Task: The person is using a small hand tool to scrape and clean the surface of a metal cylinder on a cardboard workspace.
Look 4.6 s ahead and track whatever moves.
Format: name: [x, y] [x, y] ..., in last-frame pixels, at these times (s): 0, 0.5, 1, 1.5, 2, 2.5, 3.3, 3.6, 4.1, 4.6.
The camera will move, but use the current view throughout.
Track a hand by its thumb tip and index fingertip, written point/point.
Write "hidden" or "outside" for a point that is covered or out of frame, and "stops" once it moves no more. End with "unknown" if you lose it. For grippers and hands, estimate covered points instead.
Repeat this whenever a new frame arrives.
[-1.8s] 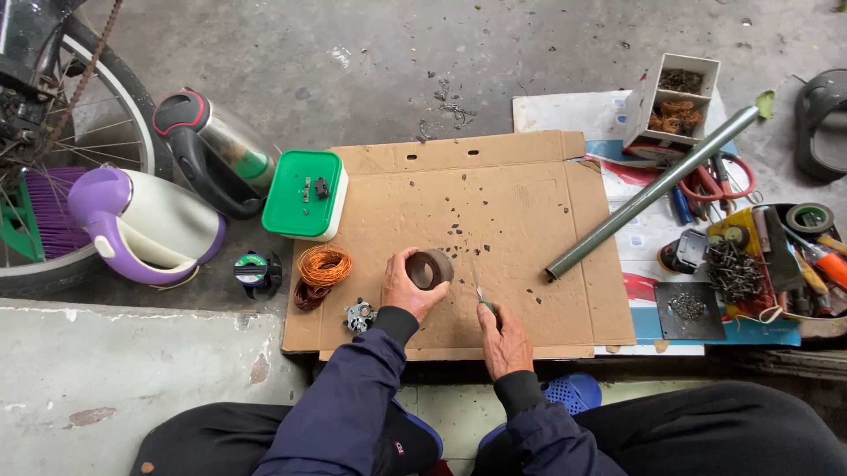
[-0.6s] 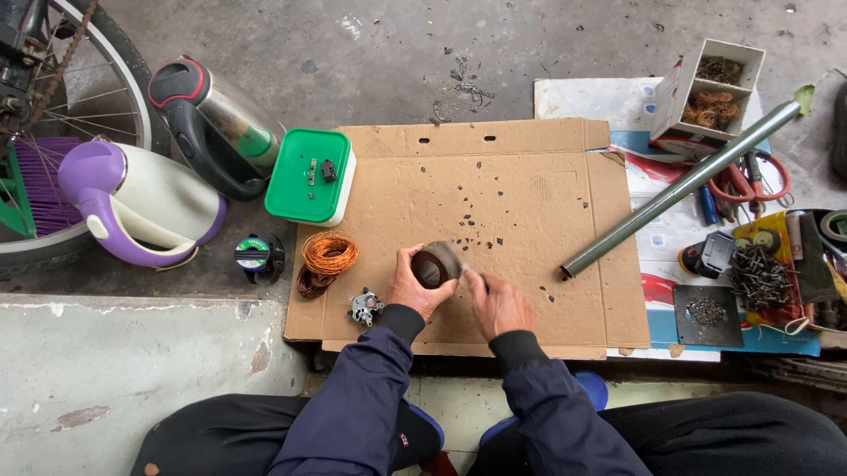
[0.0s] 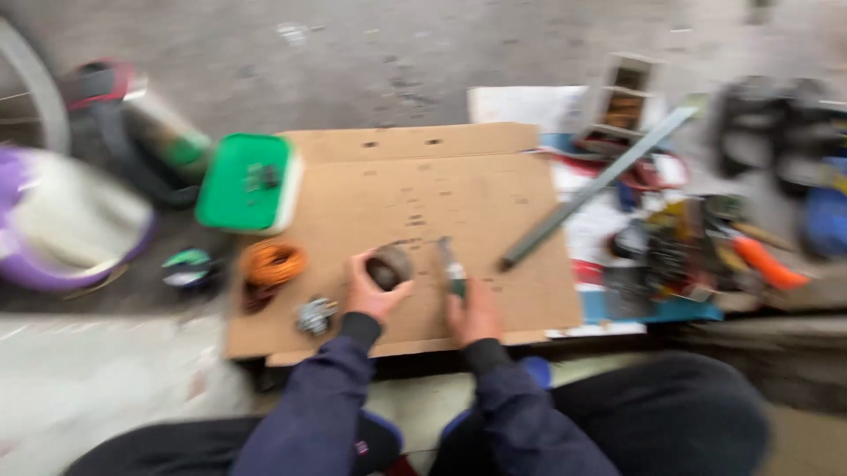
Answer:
rusty hollow metal cylinder: [388, 267] [400, 267] [401, 272] [396, 271] [397, 270] [391, 273] [396, 272] [402, 268] [407, 270] [399, 264]
green-handled utility knife: [454, 272] [482, 287] [482, 287] [482, 287] [482, 287] [482, 287] [470, 280] [468, 273] [468, 278] [476, 283]
black tape roll with green core: [730, 224] [730, 224] [730, 224] [730, 224] [738, 222] [783, 195] [427, 259] stops
left hand: [413, 283]/[375, 253] [425, 284]/[385, 251] [420, 290]/[380, 256] [413, 292]/[375, 257] [413, 290]/[374, 256] [409, 293]/[375, 259] [419, 286]/[385, 252] [424, 280]/[388, 251] [422, 291]/[395, 244] [417, 280]/[385, 247]
right hand: [452, 299]/[466, 282] [724, 285]/[723, 255] [608, 287]/[614, 263] [838, 268]/[829, 263] [784, 212]/[790, 217] [815, 194]/[820, 192] [468, 276]/[474, 264] [470, 295]/[478, 275] [463, 295]/[460, 285] [479, 292]/[477, 271]

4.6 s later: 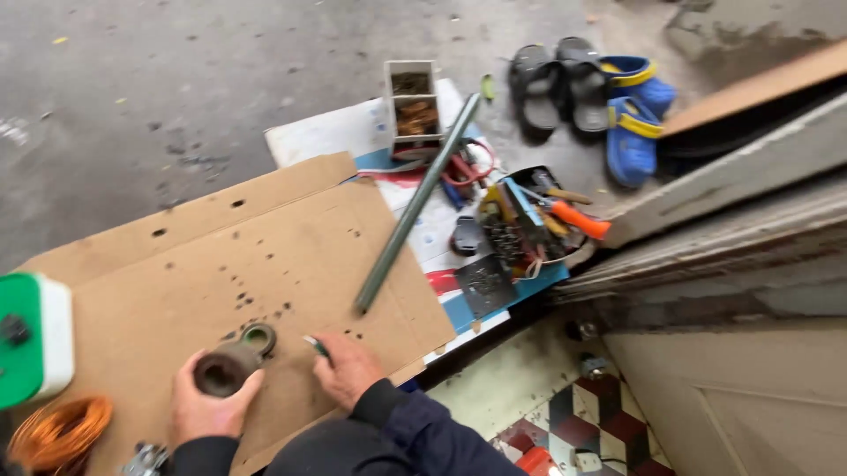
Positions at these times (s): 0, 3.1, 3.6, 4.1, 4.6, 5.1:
rusty hollow metal cylinder: [226, 370] hidden hidden hidden hidden [245, 370]
green-handled utility knife: [322, 349] [357, 305] stops
orange-handled screwdriver: [576, 218] [575, 188] [551, 198] [557, 219] stops
right hand: [324, 361]/[315, 338] [585, 194]/[592, 185] [558, 221]/[566, 201] [584, 199]/[594, 174] [591, 193]/[595, 171] [567, 196]/[584, 187]

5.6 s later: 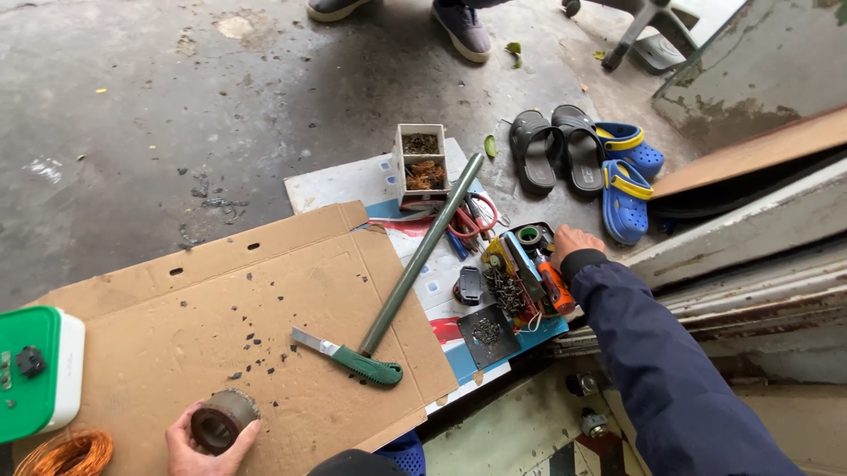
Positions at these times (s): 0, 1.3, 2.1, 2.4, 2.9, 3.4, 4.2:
rusty hollow metal cylinder: [224, 420] [216, 419] [210, 425] [210, 423] [194, 425] stops
black rectangular block with label and wire: hidden hidden hidden [569, 233] [543, 231] [179, 397] [205, 394]
left hand: [254, 429]/[197, 412] [250, 431]/[189, 409] [245, 433]/[183, 411] [244, 429]/[180, 411] [226, 434]/[168, 413] [227, 429]/[169, 410] [228, 427]/[172, 404]
right hand: [563, 252]/[568, 248] [569, 249]/[573, 248] [574, 245]/[584, 237] [599, 228]/[606, 219] [587, 237]/[585, 228] [246, 396]/[230, 389] [267, 395]/[253, 366]

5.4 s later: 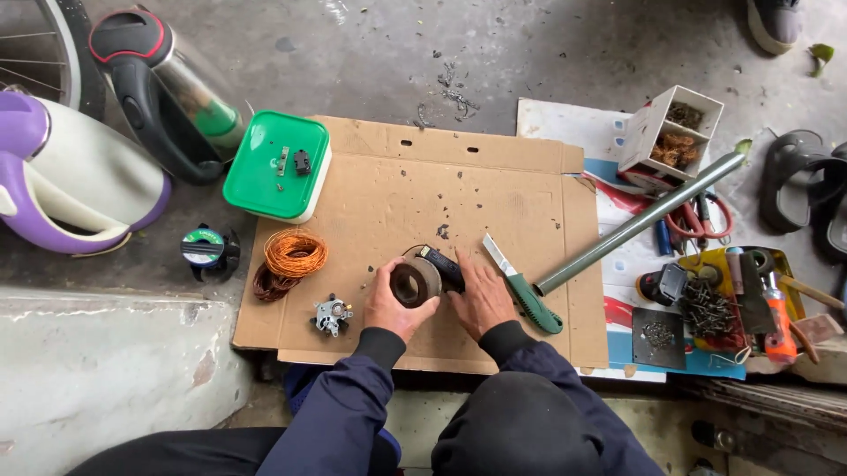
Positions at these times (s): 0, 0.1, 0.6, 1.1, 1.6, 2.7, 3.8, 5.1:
green-handled utility knife: [523, 287] [523, 287] [508, 285] [465, 305] [453, 308] [457, 302] [452, 292] [458, 296]
black rectangular block with label and wire: [442, 266] [445, 273] [465, 280] stops
left hand: [440, 301]/[402, 261] [441, 300]/[405, 261] [450, 299]/[412, 261] [450, 283]/[411, 255] [451, 286]/[407, 255] [454, 293]/[418, 255] [451, 294]/[417, 254] [445, 309]/[415, 264]
right hand: [452, 297]/[461, 247] [447, 302]/[456, 263] [502, 298]/[521, 279] [462, 311]/[464, 303] [459, 312]/[461, 296] [460, 303]/[463, 298] stops

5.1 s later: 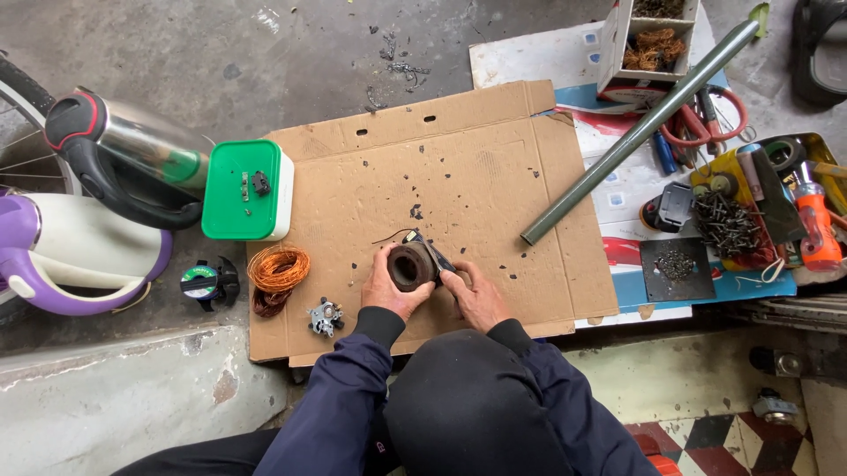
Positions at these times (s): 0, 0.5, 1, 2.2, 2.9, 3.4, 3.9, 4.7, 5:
left hand: [434, 285]/[398, 246] [434, 285]/[399, 244] [433, 288]/[400, 244] [437, 289]/[406, 242] [434, 288]/[411, 237] [434, 289]/[413, 237] [433, 292]/[412, 236] [441, 284]/[406, 248] [441, 285]/[406, 248]

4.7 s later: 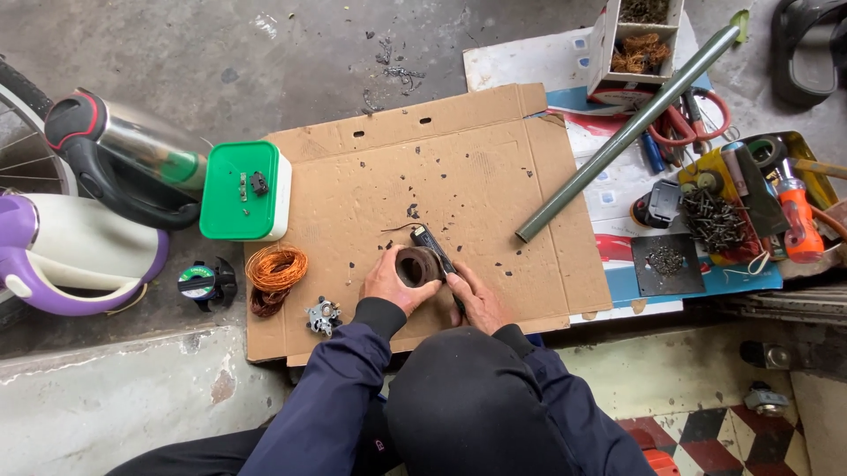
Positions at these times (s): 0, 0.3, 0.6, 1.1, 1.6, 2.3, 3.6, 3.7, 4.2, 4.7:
green-handled utility knife: [450, 271] [449, 268] [451, 269] [461, 290] [449, 271] [448, 271] [448, 268] [446, 265] [449, 269] [450, 272]

